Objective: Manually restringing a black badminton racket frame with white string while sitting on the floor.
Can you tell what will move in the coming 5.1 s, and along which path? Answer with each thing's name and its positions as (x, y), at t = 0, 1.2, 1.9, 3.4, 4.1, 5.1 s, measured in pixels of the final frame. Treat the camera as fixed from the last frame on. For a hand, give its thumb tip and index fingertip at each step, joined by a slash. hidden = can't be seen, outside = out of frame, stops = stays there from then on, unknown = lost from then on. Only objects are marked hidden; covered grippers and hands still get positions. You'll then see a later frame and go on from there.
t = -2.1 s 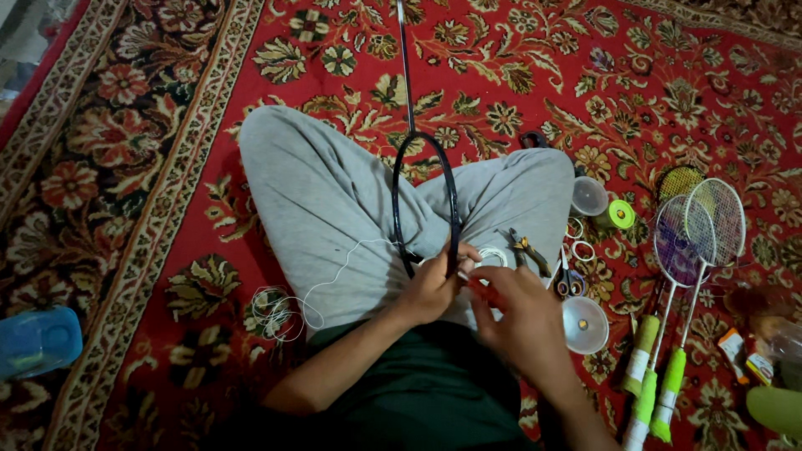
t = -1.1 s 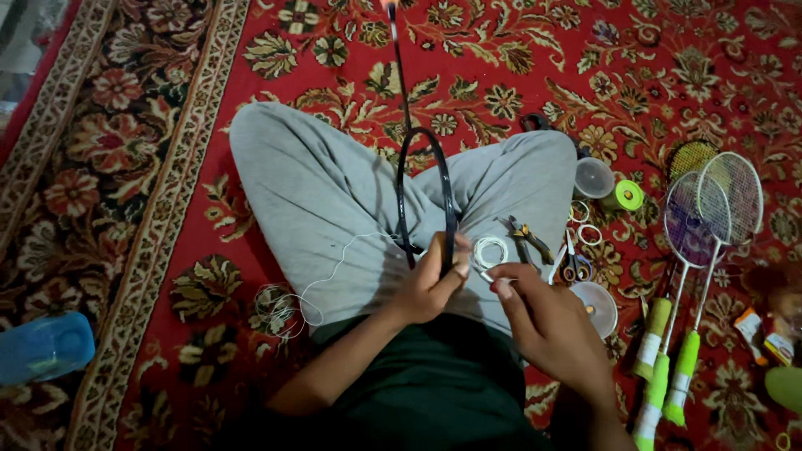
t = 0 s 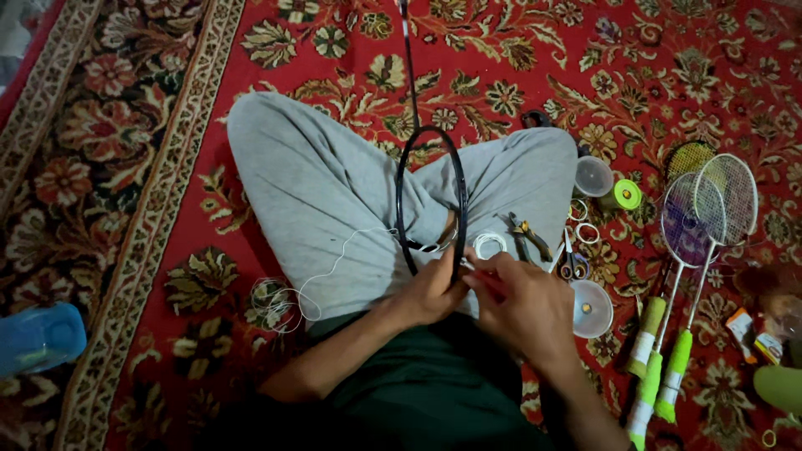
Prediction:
red-handled awl: (487, 281) (488, 285) (483, 282) (476, 265) (501, 287) (477, 286)
left hand: (470, 273)/(476, 254) (472, 266)/(475, 255) (473, 271)/(477, 256) (470, 261)/(473, 265) (473, 246)/(484, 245) (473, 255)/(482, 259)
right hand: (470, 281)/(484, 269) (476, 289)/(475, 268) (473, 279)/(483, 286) (480, 295)/(466, 268) (485, 288)/(489, 270) (470, 283)/(479, 289)

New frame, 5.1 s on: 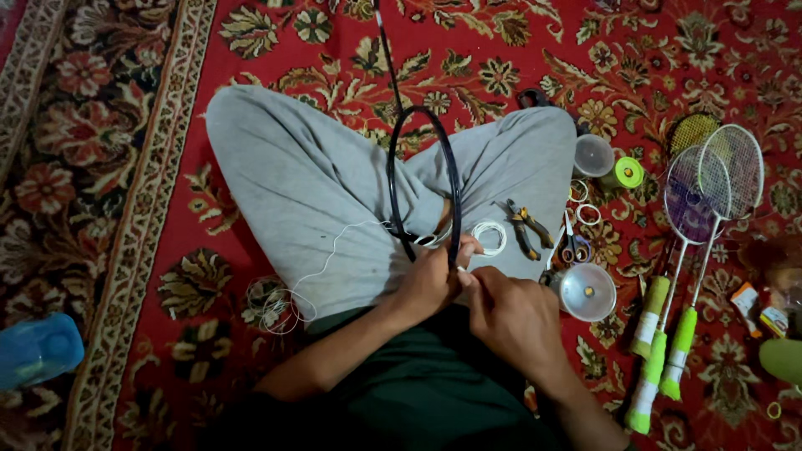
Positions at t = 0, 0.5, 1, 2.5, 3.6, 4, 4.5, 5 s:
black badminton racket with orange grip: (403, 113) (371, 118) (387, 113) (412, 116) (415, 115) stops
red-handled awl: (474, 281) (495, 272) (491, 282) (482, 265) (498, 275) (483, 268) (496, 278) (503, 283)
left hand: (469, 249)/(478, 251) (459, 238)/(475, 238) (466, 232)/(482, 233) (482, 261)/(487, 253) (485, 240)/(491, 236) (485, 253)/(486, 244) (485, 241)/(490, 236) (486, 244)/(487, 240)
right hand: (466, 278)/(477, 284) (494, 278)/(487, 256) (468, 282)/(475, 263) (480, 275)/(473, 262) (480, 274)/(491, 255) (478, 271)/(480, 258) (483, 288)/(502, 260) (488, 286)/(496, 265)

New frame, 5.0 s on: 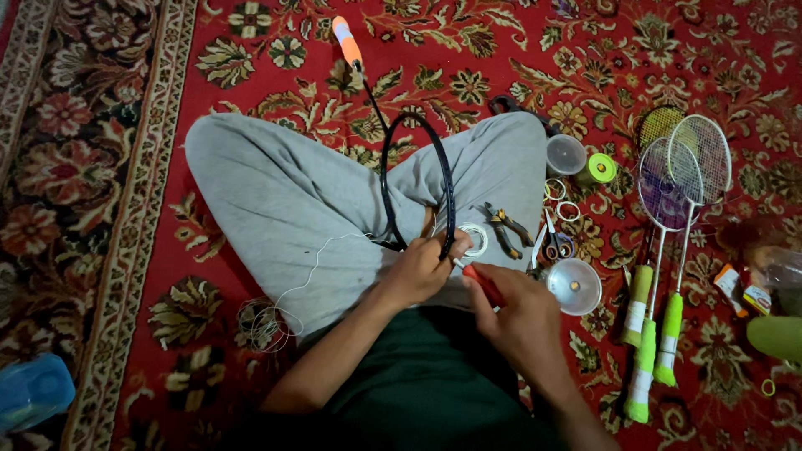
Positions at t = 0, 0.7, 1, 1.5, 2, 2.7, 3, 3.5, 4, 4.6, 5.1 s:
black badminton racket with orange grip: (388, 132) (388, 131) (395, 121) (397, 117) (405, 128) (404, 133) (403, 119) stops
red-handled awl: (481, 282) (469, 275) (477, 259) (471, 265) (480, 274) (488, 266) (509, 283) (511, 280) (497, 283) (492, 266) (505, 279)
left hand: (463, 246)/(466, 242) (462, 259)/(466, 231) (454, 245)/(450, 231) (451, 237)/(450, 225) (468, 250)/(473, 235) (472, 252)/(482, 241) (478, 235)/(476, 218) (478, 235)/(476, 220) (464, 241)/(473, 235) (473, 235)/(481, 224) (480, 236)/(477, 218)
right hand: (467, 286)/(474, 265) (461, 272)/(471, 272) (466, 261)/(466, 256) (467, 267)/(461, 254) (471, 273)/(480, 263) (488, 282)/(491, 281) (491, 280)/(506, 267) (487, 272)/(495, 258) (486, 278)/(493, 257) (490, 266)/(480, 260) (484, 271)/(495, 250)

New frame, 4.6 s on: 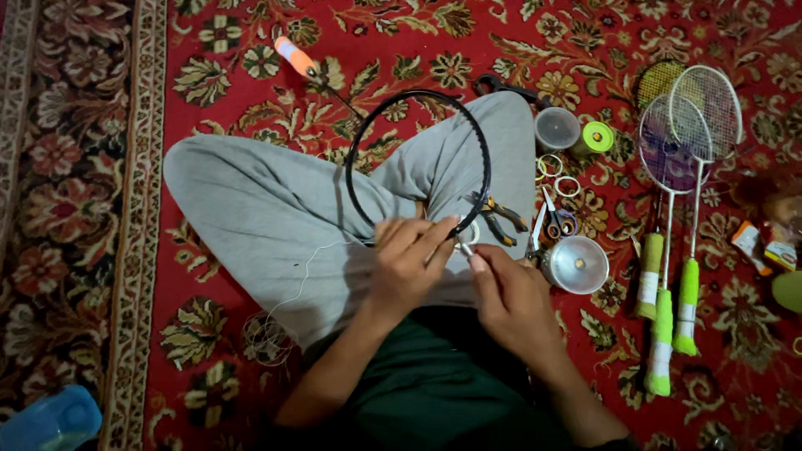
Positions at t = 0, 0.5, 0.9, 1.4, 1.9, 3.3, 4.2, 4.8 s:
black badminton racket with orange grip: (367, 120) (366, 121) (366, 123) (357, 122) (349, 123) (339, 146) (336, 156) (343, 157)
red-handled awl: (475, 259) (487, 274) (483, 268) (471, 253) (485, 324) (463, 283) (432, 286) (429, 292)
left hand: (451, 230)/(456, 219) (458, 231)/(451, 214) (460, 234)/(462, 224) (454, 232)/(456, 217) (415, 227)/(415, 212) (415, 266)/(400, 243) (410, 276)/(407, 255) (405, 286)/(405, 264)
right hand: (472, 261)/(464, 255) (465, 267)/(474, 244) (467, 263)/(478, 253) (469, 252)/(458, 254) (486, 303)/(460, 308) (438, 281)/(443, 262) (434, 299)/(430, 271) (438, 300)/(425, 285)

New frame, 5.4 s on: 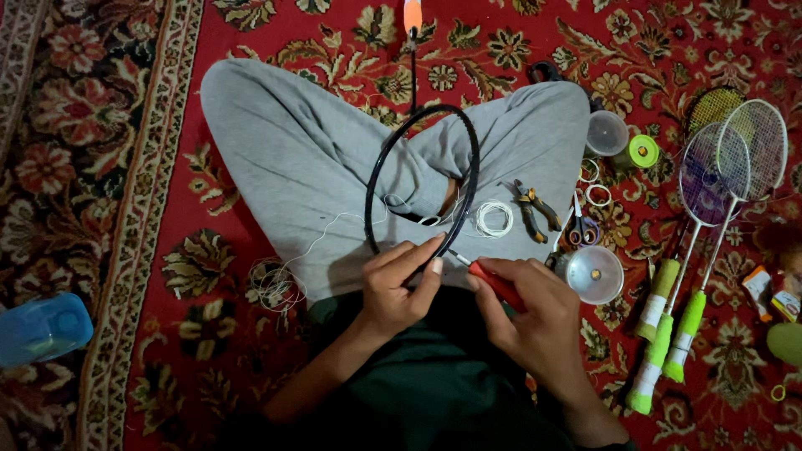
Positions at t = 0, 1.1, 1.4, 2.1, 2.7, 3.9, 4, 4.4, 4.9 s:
black badminton racket with orange grip: (415, 115) (402, 115) (409, 123) (419, 126) (420, 127) (440, 127) stops
red-handled awl: (491, 281) (454, 254) (485, 280) (478, 284) (478, 280) (485, 284) (493, 281) (482, 275) (473, 273)
left hand: (438, 261)/(442, 233) (434, 253)/(440, 226) (427, 259)/(436, 231) (443, 253)/(438, 234) (444, 257)/(442, 237) (445, 246)/(435, 235) stops
right hand: (471, 281)/(479, 265) (463, 267)/(452, 259) (472, 288)/(481, 271) (464, 282)/(471, 270) (466, 280)/(476, 270) (472, 291)/(484, 275) (478, 286)/(482, 266) (465, 278)/(472, 256) (456, 274)/(470, 260)

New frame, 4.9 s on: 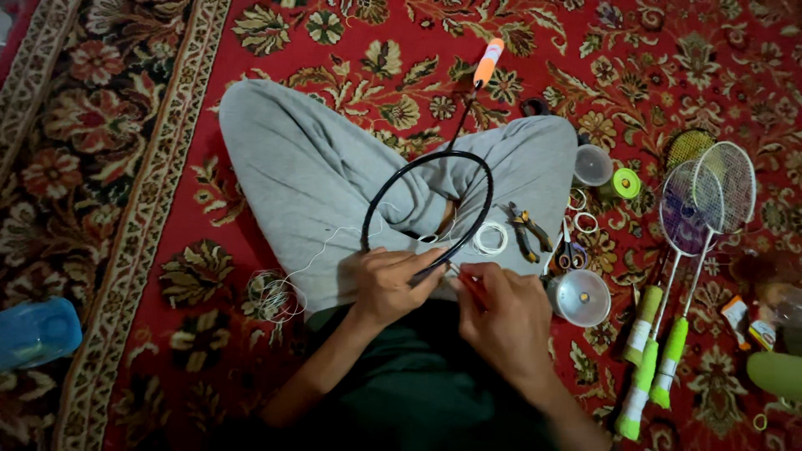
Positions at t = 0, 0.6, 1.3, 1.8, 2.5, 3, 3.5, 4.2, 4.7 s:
black badminton racket with orange grip: (449, 152) (452, 147) (462, 150) (460, 151) (470, 156) (470, 157) (472, 157) (479, 158) (485, 158)
red-handled awl: (472, 286) (488, 271) (487, 281) (457, 278) (463, 281) (490, 276) (468, 280) (470, 276) (496, 283)
right hand: (456, 286)/(470, 273) (492, 275)/(479, 268) (467, 281)/(471, 263) (453, 281)/(457, 262) (453, 286)/(455, 261) (472, 275)/(476, 259) (462, 276)/(464, 270) (475, 277)/(468, 292) (471, 279)/(479, 262)

